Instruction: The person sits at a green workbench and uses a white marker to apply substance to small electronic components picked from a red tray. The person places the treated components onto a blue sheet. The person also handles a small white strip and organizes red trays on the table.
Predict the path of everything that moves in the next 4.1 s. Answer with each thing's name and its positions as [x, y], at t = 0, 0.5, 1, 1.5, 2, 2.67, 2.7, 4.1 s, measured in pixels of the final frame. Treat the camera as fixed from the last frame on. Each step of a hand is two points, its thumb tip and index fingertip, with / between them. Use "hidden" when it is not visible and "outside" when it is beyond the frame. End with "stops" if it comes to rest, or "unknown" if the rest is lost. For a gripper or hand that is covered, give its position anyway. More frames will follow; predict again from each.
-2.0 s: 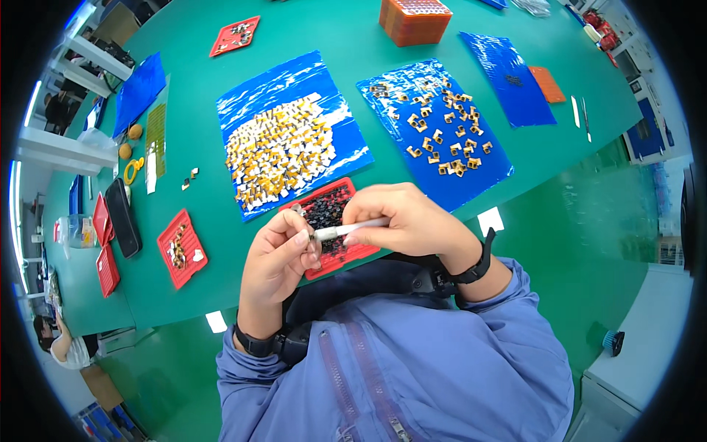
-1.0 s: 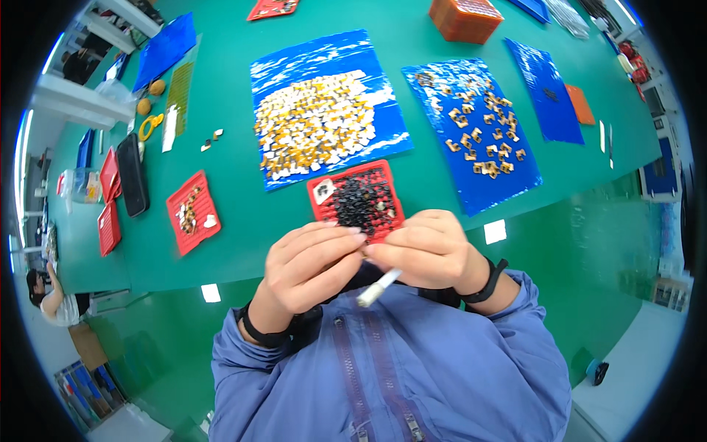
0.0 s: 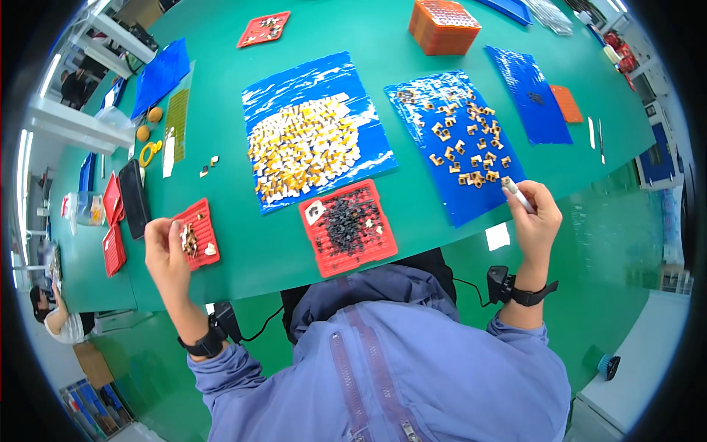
white marker pen: [519, 197] [346, 252] [373, 241] [362, 240] [357, 236] [374, 214] [376, 213] [543, 156]
small gold and black component: hidden [320, 253] [336, 253] [339, 244] [334, 239] [330, 251] [330, 252] hidden
left hand: [174, 225]/[175, 225] [313, 258]/[309, 248] [327, 248]/[323, 244] [331, 239]/[328, 237] [326, 233]/[327, 233] [322, 230]/[321, 230] [323, 232]/[321, 231] [321, 255]/[321, 254]
right hand: [507, 193]/[514, 189] [365, 251]/[361, 251] [372, 247]/[376, 242] [377, 240]/[381, 238] [371, 236]/[376, 237] [375, 227]/[382, 215] [377, 227]/[382, 214] [541, 158]/[541, 155]

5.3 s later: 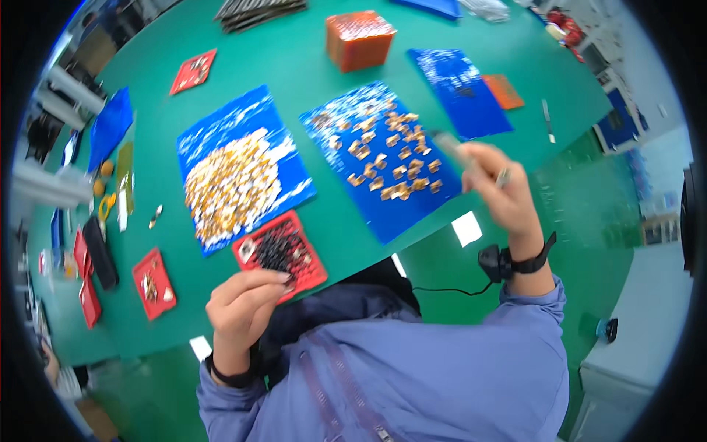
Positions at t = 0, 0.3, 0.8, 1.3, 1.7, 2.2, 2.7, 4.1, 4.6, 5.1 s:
white marker pen: [502, 178] [396, 295] [389, 300] [380, 309] [380, 299] [377, 308] [367, 296] [504, 146] [473, 187] [341, 331]
flat white blade tool: [451, 146] [322, 299] [314, 308] [310, 313] [308, 292] [307, 303] [306, 274] [497, 127] [520, 129] [520, 129]
small gold and black component: hidden [294, 305] [286, 316] [283, 326] [274, 316] [276, 310] [277, 306] hidden [284, 294] [296, 300]
left hand: [282, 289]/[279, 287] [291, 312]/[289, 308] [286, 322]/[280, 318] [283, 325]/[273, 324] [278, 317]/[266, 317] [280, 312]/[271, 309] [278, 306]/[271, 304] [268, 288]/[263, 291] [279, 292]/[274, 293] [294, 294]/[287, 291]
right hand: [469, 175]/[456, 153] [360, 308]/[332, 289] [352, 311]/[319, 299] [344, 310]/[316, 302] [342, 297]/[313, 282] [344, 308]/[314, 294] [344, 287]/[317, 266] [501, 143]/[503, 129] [450, 164]/[446, 151] [314, 299]/[309, 292]

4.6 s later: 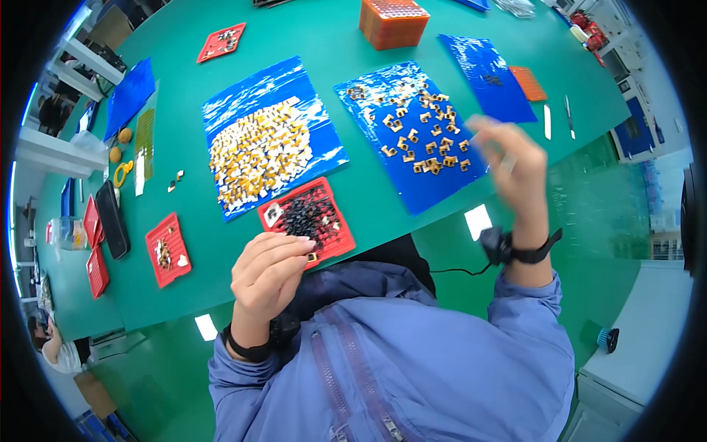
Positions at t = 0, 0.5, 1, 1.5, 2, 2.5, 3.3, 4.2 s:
white marker pen: [505, 168] [370, 299] [464, 194] [476, 194] [428, 237] [288, 260] [323, 241] [327, 235]
small gold and black component: [313, 257] [326, 265] [402, 210] [453, 171] stops
small gold and black component: hidden hidden hidden hidden hidden [265, 265] [289, 260] [291, 251]
left hand: [307, 257]/[303, 256] [322, 259]/[317, 254] [302, 245]/[298, 221] [163, 245]/[159, 239] [159, 241]/[157, 239] [254, 265]/[255, 260] [275, 248]/[275, 248] [278, 243]/[277, 243]
right hand: [484, 144]/[481, 130] [345, 264]/[341, 255] [457, 173]/[461, 170] [461, 178]/[465, 172] [393, 249]/[399, 214] [302, 259]/[298, 258] [323, 240]/[324, 239] [333, 244]/[332, 235]

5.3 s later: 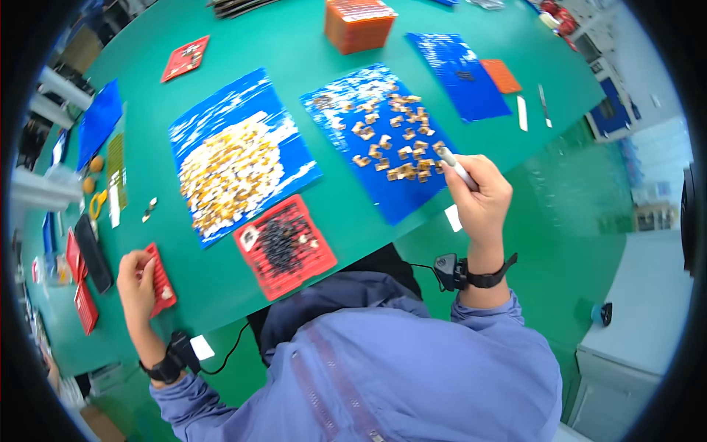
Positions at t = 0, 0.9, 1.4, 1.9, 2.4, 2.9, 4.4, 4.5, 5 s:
white marker pen: [458, 169] [442, 163] [306, 276] [318, 266] [298, 274] [298, 273] [315, 320] [316, 320] [330, 321]
small gold and black component: hidden hidden [282, 282] [280, 282] [275, 283] [275, 280] [302, 298] stops
left hand: [150, 263]/[146, 260] [198, 282]/[192, 279] [270, 278]/[271, 274] [270, 277]/[270, 276] [264, 278]/[266, 276] [265, 274]/[265, 273] [299, 311]/[295, 302] [299, 312]/[295, 303] [304, 310]/[301, 302]
right hand: [446, 170]/[448, 159] [430, 174]/[431, 159] [323, 275]/[322, 271] [323, 271]/[319, 266] [314, 274]/[308, 265] [312, 273]/[310, 267] [318, 296]/[312, 294] [319, 297]/[314, 294] [332, 297]/[318, 294]

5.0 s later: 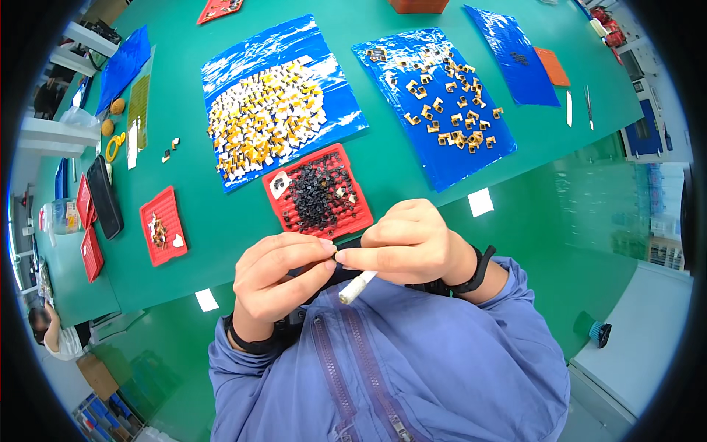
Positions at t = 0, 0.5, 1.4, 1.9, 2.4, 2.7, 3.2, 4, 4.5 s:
white marker pen: [358, 285] [412, 216] [584, 114] [469, 253] [443, 270] [438, 275] [434, 275] [422, 262] [555, 149]
flat white blade tool: [569, 108] [569, 108] [579, 104] [400, 230] [375, 251] [373, 257] [366, 258] [360, 233] [557, 118]
small gold and black component: [335, 257] [326, 250] [328, 247] [335, 248] [335, 255] [337, 263] [332, 273] [324, 266] hidden
left hand: [330, 270]/[328, 260] [320, 261]/[319, 256] [318, 252]/[319, 248] [328, 254]/[333, 257] [326, 263]/[333, 262] [329, 269]/[333, 267] [322, 281]/[321, 271] [322, 271]/[318, 262] [302, 217]/[302, 218]
right hand: [363, 259]/[349, 253] [406, 205]/[399, 192] [579, 118]/[581, 117] [438, 237]/[412, 217] [412, 261]/[386, 241] [417, 257]/[385, 245] [404, 251]/[375, 245] [401, 238]/[375, 224] [550, 147]/[561, 121]

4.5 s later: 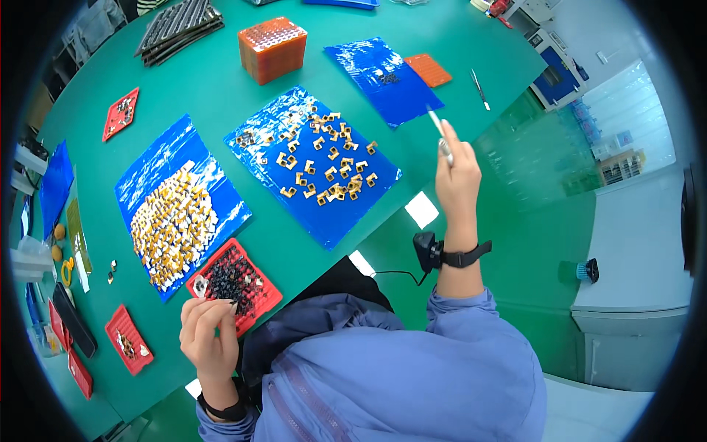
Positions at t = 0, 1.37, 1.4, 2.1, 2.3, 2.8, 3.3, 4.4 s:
white marker pen: [446, 152] [329, 300] [324, 300] [338, 239] [328, 190] [343, 185] [315, 239] [246, 308]
flat white blade tool: [436, 123] [452, 129] stops
left hand: [227, 308]/[225, 309] [273, 300]/[269, 292] [274, 299]/[269, 291] [265, 285]/[257, 271] [248, 286]/[238, 277] [126, 339]/[120, 337] [121, 332]/[122, 333] [207, 340]/[200, 333]
right hand: [440, 152]/[443, 123] [295, 295]/[283, 280] [293, 296]/[282, 280] [310, 230]/[309, 226] [332, 175]/[331, 173] [336, 183]/[333, 176] [314, 249]/[308, 244] [249, 315]/[239, 307]

